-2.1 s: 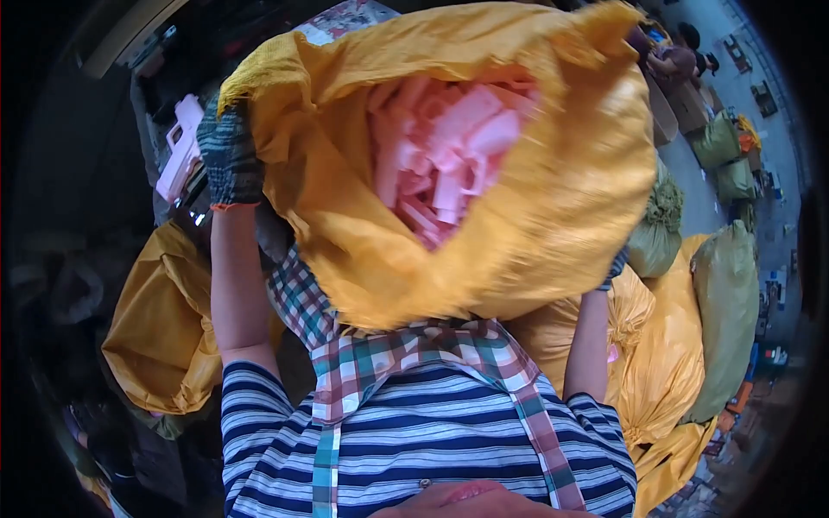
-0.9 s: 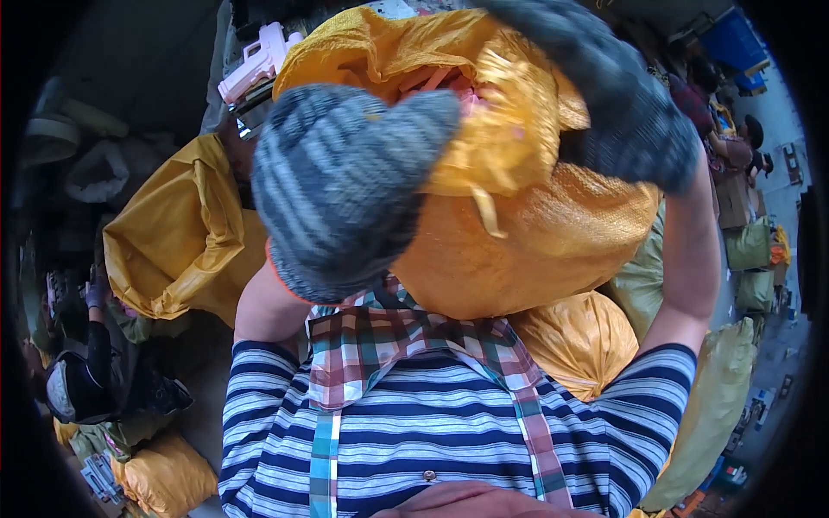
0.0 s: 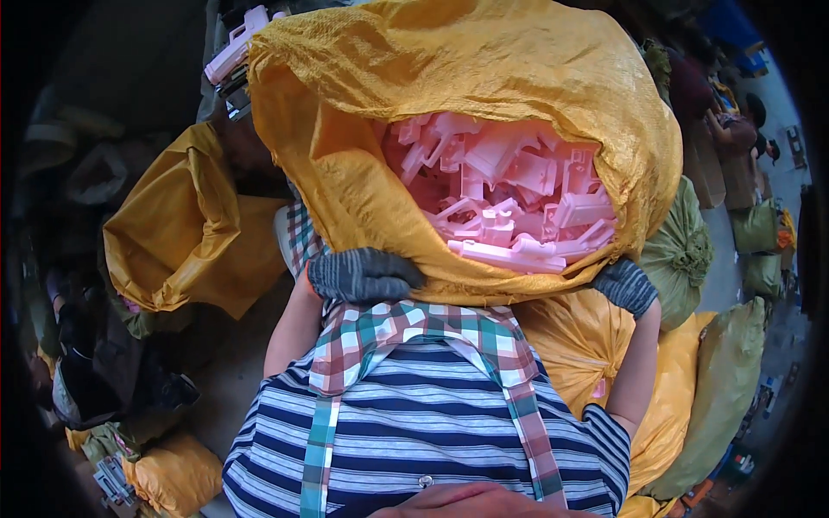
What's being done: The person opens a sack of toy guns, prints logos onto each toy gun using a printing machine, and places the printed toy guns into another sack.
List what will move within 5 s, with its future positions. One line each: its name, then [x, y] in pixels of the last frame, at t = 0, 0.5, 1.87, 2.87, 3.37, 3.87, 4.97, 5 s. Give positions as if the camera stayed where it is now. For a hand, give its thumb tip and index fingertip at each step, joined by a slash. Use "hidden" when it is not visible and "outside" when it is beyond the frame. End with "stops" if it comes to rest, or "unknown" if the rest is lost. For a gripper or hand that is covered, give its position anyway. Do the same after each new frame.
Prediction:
full yellow woven sack: [473, 162] [485, 156] [518, 163] [530, 148] [513, 142] stops
left hand: [394, 296]/[416, 289] [387, 206]/[386, 180] [390, 207]/[379, 177] [391, 124]/[390, 93] [364, 79]/[358, 71] [403, 94]/[398, 74] [375, 83]/[378, 74] [367, 76]/[372, 71]
right hand: [591, 285]/[590, 278] [617, 265]/[615, 266] [700, 203]/[697, 189] [685, 89]/[678, 65] [611, 34]/[603, 20] [607, 65]/[596, 39] [596, 54]/[591, 29] [601, 56]/[595, 30]

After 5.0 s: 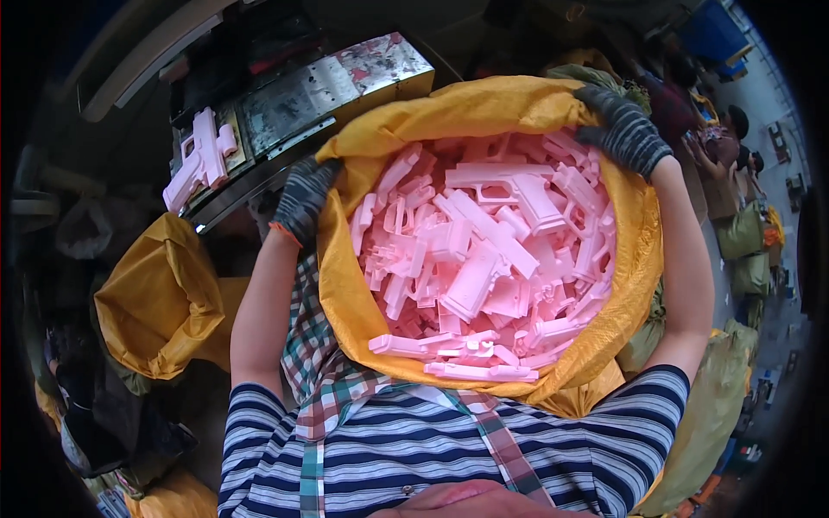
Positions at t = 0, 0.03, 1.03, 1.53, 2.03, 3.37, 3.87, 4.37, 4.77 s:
full yellow woven sack: [490, 240] [491, 241] [484, 235] [489, 233] [448, 257] stops
mostly empty yellow woven sack: [162, 298] [162, 298] [162, 298] [162, 298] [162, 298] [162, 298] [162, 298] [176, 299] [176, 314]
pink toy gun: hidden hidden [503, 112] [503, 112] [490, 115] [526, 212] [496, 233] [491, 235] [481, 232]
left hand: [345, 172]/[349, 157] [338, 162]/[343, 152] [349, 182]/[339, 174] [331, 176]/[319, 164] [315, 246]/[309, 228] [377, 342]/[382, 319] [226, 277]/[204, 282] [247, 320]/[236, 312] [216, 349]/[215, 338]
right hand: [584, 126]/[580, 94] [589, 129]/[584, 95] [558, 62]/[554, 57] [588, 163]/[537, 121] [546, 143]/[513, 116] [548, 271]/[544, 218] [517, 284]/[508, 234] [515, 278]/[506, 230] [509, 273]/[496, 224]

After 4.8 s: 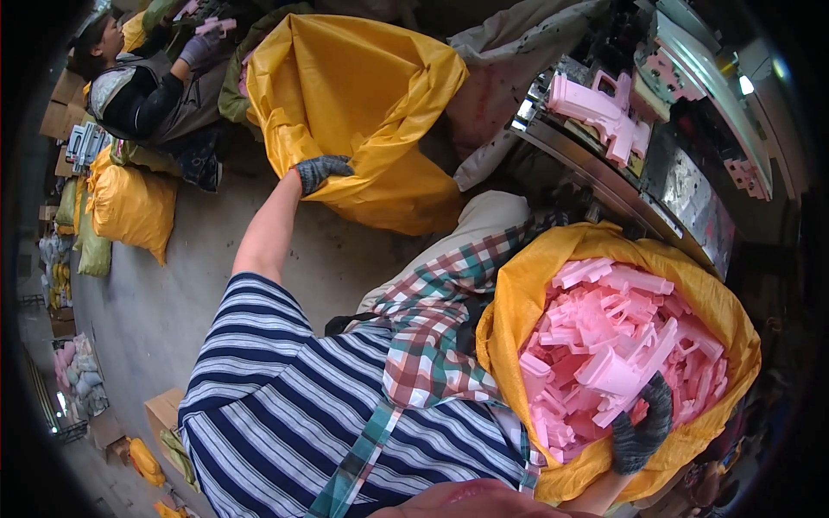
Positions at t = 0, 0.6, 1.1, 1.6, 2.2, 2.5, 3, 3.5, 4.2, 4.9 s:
mostly empty yellow woven sack: [352, 114] [352, 110] [356, 110] [365, 102] stops
pink toy gun: [606, 113] [606, 113] [606, 113] [613, 121] [354, 86] hidden hidden hidden hidden hidden
pink toy gun: [628, 372] [624, 372] [658, 373] [656, 236] [605, 118] [618, 125] [618, 125] [618, 125] [618, 125] [421, 68]
pink toy gun: hidden hidden hidden hidden hidden hidden [617, 352] [618, 310] [624, 304] [637, 152]
left hand: [347, 174]/[353, 166] [352, 113]/[335, 104] [430, 103]/[439, 87] [588, 126]/[591, 74] [360, 110]/[334, 82] [414, 131]/[403, 94] [539, 352]/[584, 313] [573, 299]/[590, 289] [553, 156]/[557, 136] [401, 111]/[377, 67]
right hand: [615, 410]/[645, 383] [612, 415]/[641, 391] [642, 422]/[676, 397] [668, 289]/[694, 244] [636, 159]/[641, 120] [661, 275]/[661, 234] [630, 371]/[639, 342] [606, 390]/[616, 365] [612, 356]/[639, 324] [641, 194]/[656, 154]

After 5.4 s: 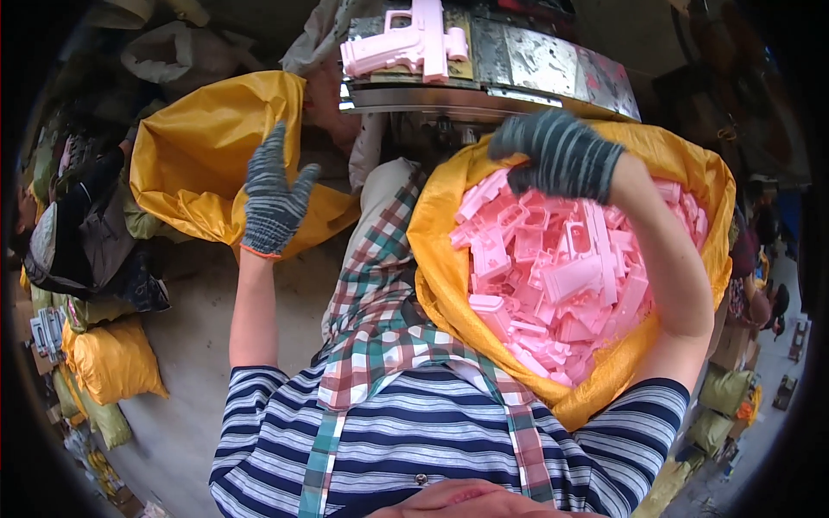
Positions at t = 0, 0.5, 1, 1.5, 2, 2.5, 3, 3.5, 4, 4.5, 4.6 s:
pink toy gun: [412, 44] [412, 44] [412, 44] [412, 44] [309, 70] hidden hidden hidden hidden hidden hidden
pink toy gun: [484, 194] [477, 214] [473, 200] [517, 130] [451, 62] [420, 44] [420, 44] [420, 44] [425, 38] [214, 146] [222, 176]
pink toy gun: hidden hidden hidden hidden [535, 180] [535, 180] [534, 131] [487, 193] [508, 127] [418, 40] [419, 45]
left hand: [311, 172]/[284, 130] [479, 244]/[467, 193] [478, 249]/[488, 185] [416, 100]/[389, 49] [306, 121]/[280, 87] [292, 169]/[271, 131] [437, 211]/[435, 147] [451, 225]/[464, 166] [403, 61]/[389, 10] [226, 169]/[189, 146] [233, 181]/[197, 152]
right hand: [513, 170]/[498, 150] [504, 199]/[500, 187] [530, 185]/[517, 150] [566, 178]/[567, 127] [499, 97]/[491, 48] [547, 159]/[530, 124] [597, 142]/[578, 120] [523, 258]/[523, 192] [558, 184]/[567, 131] [468, 69]/[457, 31] [467, 61]/[455, 25]

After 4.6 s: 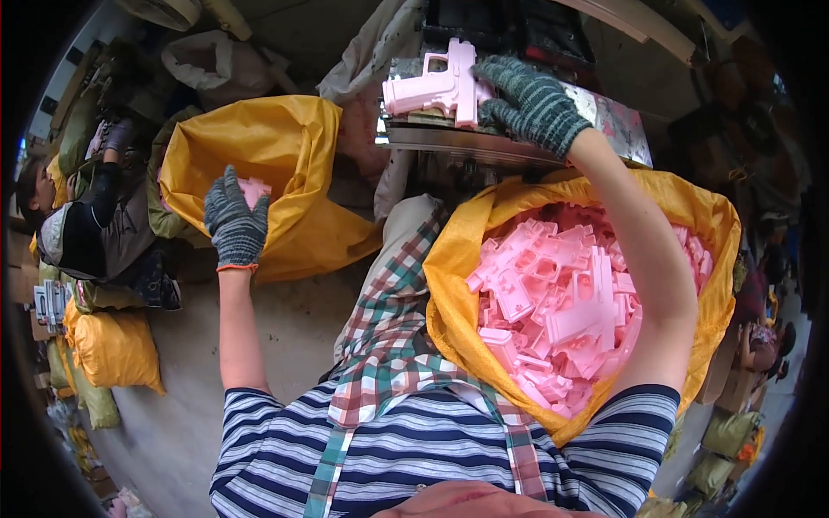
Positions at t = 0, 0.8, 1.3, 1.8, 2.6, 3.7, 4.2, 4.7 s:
pink toy gun: hidden [509, 235] [523, 170] [513, 145] [448, 87] [448, 87] [449, 84] [262, 155]
pink toy gun: hidden hidden hidden hidden hidden [479, 204] [510, 160] [441, 85]
left hand: [262, 198]/[229, 166] [476, 245]/[478, 219] [401, 167]/[405, 145] [417, 104]/[408, 56] [327, 197]/[307, 159] [453, 233]/[453, 183] [428, 105]/[414, 58] [266, 180]/[232, 153]
right hand: [487, 104]/[477, 69] [545, 211]/[536, 185] [567, 207]/[567, 162] [562, 188]/[566, 141] [537, 201]/[545, 188] [525, 259]/[518, 195] [560, 201]/[560, 150] [483, 116]/[476, 77]

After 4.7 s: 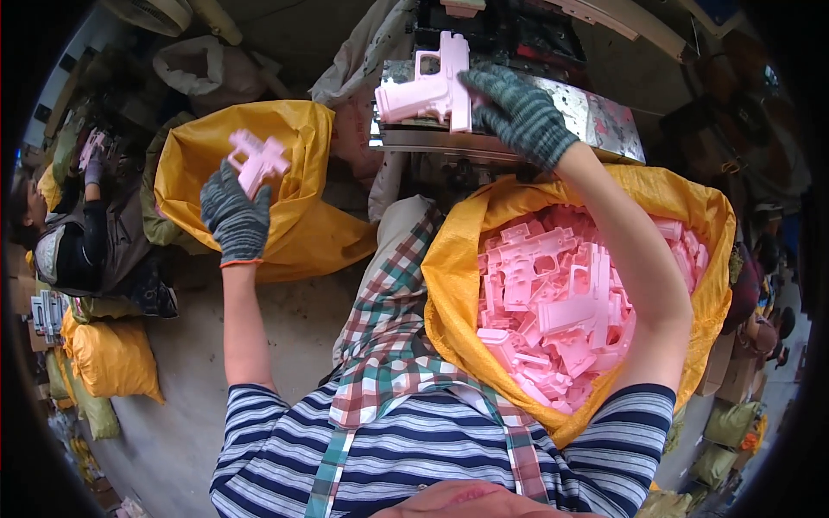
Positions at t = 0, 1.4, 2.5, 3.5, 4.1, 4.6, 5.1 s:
pink toy gun: [435, 88] [430, 122] [305, 109] hidden hidden hidden hidden
pink toy gun: hidden [475, 221] [478, 117] [439, 92] [439, 92] [439, 92] [425, 67]
pink toy gun: hidden hidden hidden [527, 278] [514, 241] [512, 166] [469, 103]
left hand: [263, 185]/[229, 158] [450, 248]/[463, 192] [299, 154]/[269, 120] [456, 264]/[465, 215] [486, 267]/[493, 226] [427, 123]/[384, 63] [394, 130]/[382, 94]
right hand: [478, 118]/[469, 80] [497, 262]/[495, 198] [521, 153]/[512, 108] [565, 295]/[555, 251] [542, 256]/[539, 221] [560, 207]/[562, 162] [512, 143]/[517, 91]

